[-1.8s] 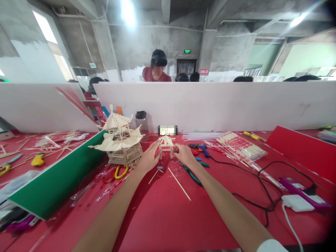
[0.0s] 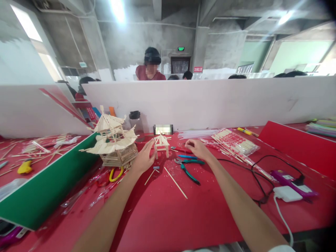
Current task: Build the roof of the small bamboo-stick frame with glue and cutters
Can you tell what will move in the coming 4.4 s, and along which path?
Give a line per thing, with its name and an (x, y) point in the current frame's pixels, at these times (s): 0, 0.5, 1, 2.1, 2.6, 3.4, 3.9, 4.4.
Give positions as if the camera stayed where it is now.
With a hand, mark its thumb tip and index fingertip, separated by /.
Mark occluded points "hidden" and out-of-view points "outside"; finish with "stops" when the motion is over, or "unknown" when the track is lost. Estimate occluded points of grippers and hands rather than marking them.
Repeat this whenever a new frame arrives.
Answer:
left hand: (156, 151)/(156, 139) (176, 161)/(175, 150) (160, 146)/(163, 145) (141, 148)/(141, 149) (149, 166)/(161, 166) (157, 159)/(157, 160) (143, 156)/(145, 154) unknown
right hand: (186, 145)/(186, 148) (173, 150)/(174, 150) (173, 155)/(169, 156) (187, 149)/(186, 149) stops

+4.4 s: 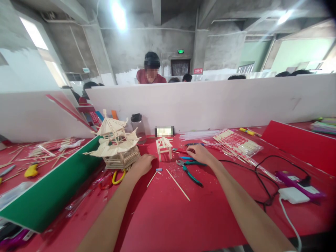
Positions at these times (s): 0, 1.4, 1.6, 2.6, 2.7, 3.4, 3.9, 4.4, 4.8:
slim blue utility knife: (187, 158) (177, 154) (175, 156) (174, 160) (175, 157) (181, 154) (185, 152) (182, 157) hidden
long bamboo stick: (178, 185) (178, 185) (178, 185) (178, 185) (178, 185) (181, 192) (171, 189) (169, 178) (167, 169)
small grey-blue cap: (159, 169) (163, 157) (164, 159) hidden hidden hidden hidden hidden hidden
right hand: (188, 151)/(186, 153) (181, 155)/(179, 154) (179, 156)/(177, 155) (171, 161)/(168, 163) (173, 158)/(172, 160) (185, 148)/(189, 154) (184, 152)/(184, 150) (183, 173)/(187, 161) (184, 165)/(188, 162)

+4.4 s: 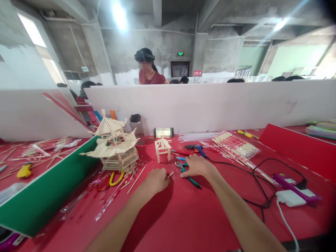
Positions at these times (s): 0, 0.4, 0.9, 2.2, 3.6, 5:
teal-handled cutting pliers: (188, 174) (186, 166) (180, 160) (179, 160) (175, 160) (176, 160)
long bamboo stick: (167, 180) (166, 171) (169, 166) stops
right hand: (182, 175)/(185, 163) (183, 167)/(187, 164) (179, 161)/(176, 158) (176, 164)/(173, 160) (171, 161)/(172, 161) (172, 162)/(174, 162)

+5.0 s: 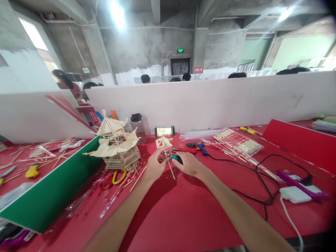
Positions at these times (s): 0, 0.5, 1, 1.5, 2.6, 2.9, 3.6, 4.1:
teal-handled cutting pliers: (177, 158) (176, 158) (178, 157) (188, 175) stops
long bamboo stick: (170, 166) (170, 165) (174, 170) (173, 178) stops
short bamboo stick piece: hidden hidden hidden hidden (167, 154) (168, 151) (167, 145) (166, 147)
left hand: (170, 158)/(169, 148) (169, 158)/(169, 147) (169, 157)/(169, 146) (171, 168)/(175, 164) (168, 152)/(166, 155) (164, 150)/(164, 151) (162, 152)/(161, 142) (162, 152)/(162, 143)
right hand: (173, 160)/(175, 160) (172, 158)/(173, 159) (174, 158)/(177, 159) (182, 176)/(185, 169) (170, 158)/(167, 157) (171, 154)/(168, 153) (170, 146)/(169, 147) (168, 147)/(169, 149)

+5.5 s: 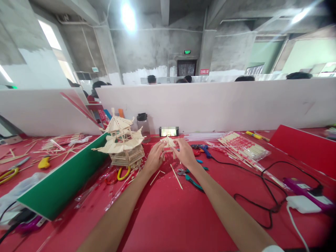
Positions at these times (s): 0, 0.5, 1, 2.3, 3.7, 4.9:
blue hot glue gun: (203, 148) (203, 148) (203, 148) (203, 148) (202, 138) (184, 148)
left hand: (165, 152)/(167, 143) (165, 152)/(166, 142) (165, 152)/(166, 142) (165, 148)/(165, 150) (164, 155)/(165, 156) (164, 155)/(166, 155)
right hand: (174, 147)/(173, 143) (172, 147)/(171, 143) (172, 147)/(171, 144) (174, 152)/(174, 152) (203, 141)/(201, 140) (181, 151)/(185, 151)

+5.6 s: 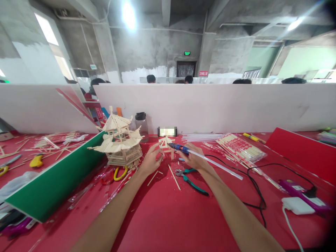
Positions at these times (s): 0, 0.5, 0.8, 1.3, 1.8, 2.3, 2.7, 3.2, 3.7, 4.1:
right hand: (179, 151)/(183, 152) (181, 151)/(185, 151) (179, 152)/(183, 152) (180, 151)/(184, 152) (181, 151)/(186, 152) (182, 151)/(186, 151) (182, 153)/(186, 153) (184, 151)/(186, 151) (185, 149)/(185, 152) (184, 152)/(188, 158)

